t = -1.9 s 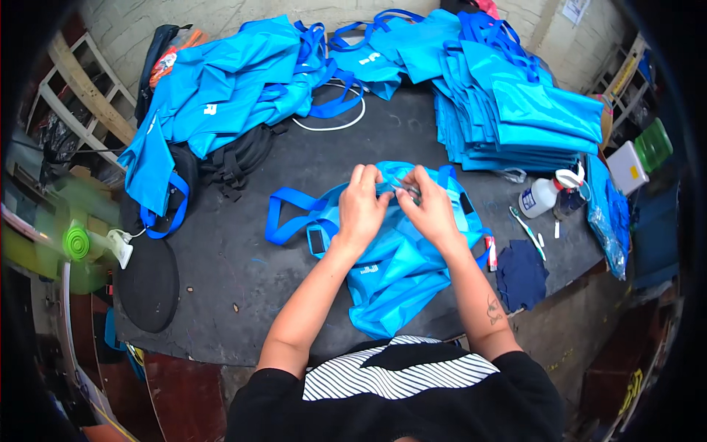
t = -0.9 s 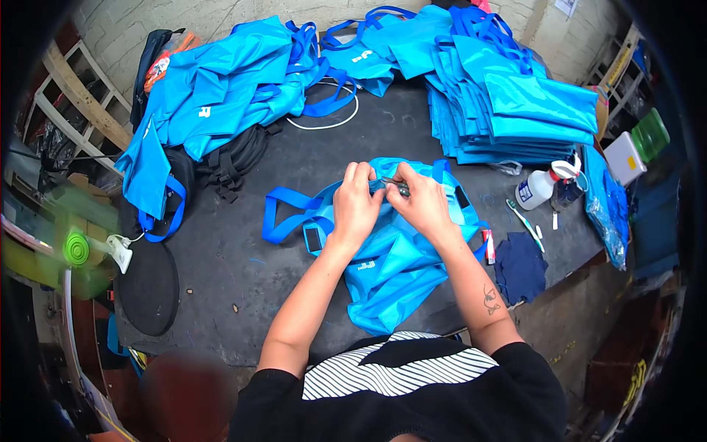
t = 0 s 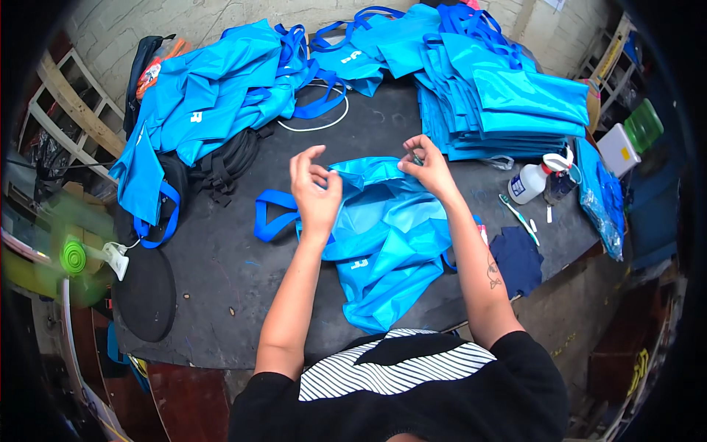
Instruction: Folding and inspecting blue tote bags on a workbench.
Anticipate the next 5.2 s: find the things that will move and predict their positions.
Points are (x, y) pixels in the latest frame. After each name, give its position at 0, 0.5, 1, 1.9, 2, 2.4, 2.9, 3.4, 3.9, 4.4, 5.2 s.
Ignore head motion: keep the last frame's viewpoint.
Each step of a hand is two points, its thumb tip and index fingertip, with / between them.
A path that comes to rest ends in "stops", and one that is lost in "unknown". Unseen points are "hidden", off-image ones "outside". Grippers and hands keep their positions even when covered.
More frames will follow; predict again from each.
blue tote bag: (384, 238) (383, 239) (384, 240) (383, 242) (384, 241) (381, 230) (375, 230) (378, 208) (381, 203) (372, 204) (372, 198)
thread snips: (415, 158) (405, 156) (378, 170) (383, 177) (393, 176) (472, 201) (467, 196) (462, 191) (457, 186) (455, 216) (446, 228)
left hand: (334, 175)/(324, 149) (363, 171)/(348, 164) (366, 170)/(360, 162) (370, 169)/(359, 163) (370, 168)/(357, 162) (281, 192)/(276, 190) (302, 227)/(288, 200) (357, 185)/(355, 186) (347, 201)/(344, 189) (337, 246)/(340, 231) (405, 220)/(400, 196)
right hand: (401, 163)/(408, 147) (396, 154)/(405, 137) (377, 175)/(384, 168) (375, 173)/(385, 169) (380, 169)/(391, 166) (456, 197)/(470, 192) (447, 209)/(456, 194) (416, 197)/(426, 191) (432, 190)/(441, 192) (436, 215)/(447, 207) (443, 213)/(445, 208)

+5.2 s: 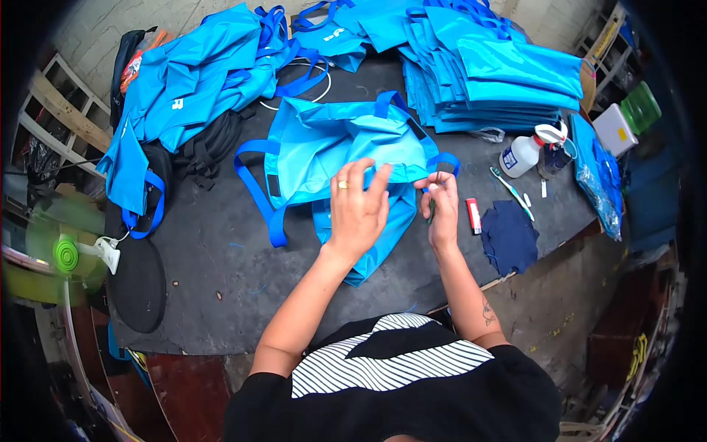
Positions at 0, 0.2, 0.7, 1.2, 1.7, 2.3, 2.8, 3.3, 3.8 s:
thread snips: (432, 201) (434, 194) (420, 183) (418, 181) (417, 175) (419, 172) (378, 175) (390, 172) (373, 174)
left hand: (386, 193)/(379, 167) (390, 186)/(401, 164) (391, 167)/(389, 164) (392, 170)/(389, 165) (353, 159)/(353, 153) (366, 167)/(362, 162) (356, 158)/(358, 168) (351, 166)/(352, 176) (360, 174)/(359, 179)
right hand: (428, 185)/(431, 180) (420, 186)/(426, 180) (411, 178)/(420, 174) (411, 173)/(419, 175) (402, 173)/(411, 156) (401, 170)/(409, 162) (375, 181)/(384, 170) (380, 170)/(387, 169) (371, 178)/(375, 170)

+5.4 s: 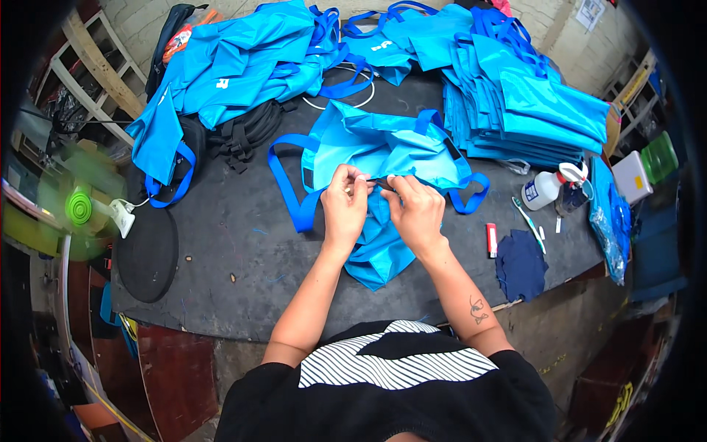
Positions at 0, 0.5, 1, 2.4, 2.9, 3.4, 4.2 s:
blue tote bag: (382, 182) (379, 182) (380, 183) (383, 184) (390, 186) (393, 184) (343, 187)
thread snips: (383, 183) (379, 184) (402, 189) (401, 193) (501, 222) (512, 239) (512, 239)
left hand: (364, 175)/(365, 177) (360, 175)/(362, 177) (367, 182)/(370, 176) (373, 182)/(374, 176) (395, 278)/(400, 244) (345, 143)/(344, 140) (283, 99)/(277, 106)
right hand: (386, 192)/(393, 182) (386, 190)/(393, 183) (391, 185)/(398, 183) (381, 189)/(388, 186) (487, 217)/(495, 211) (469, 194)/(483, 179) (366, 289)/(359, 263)

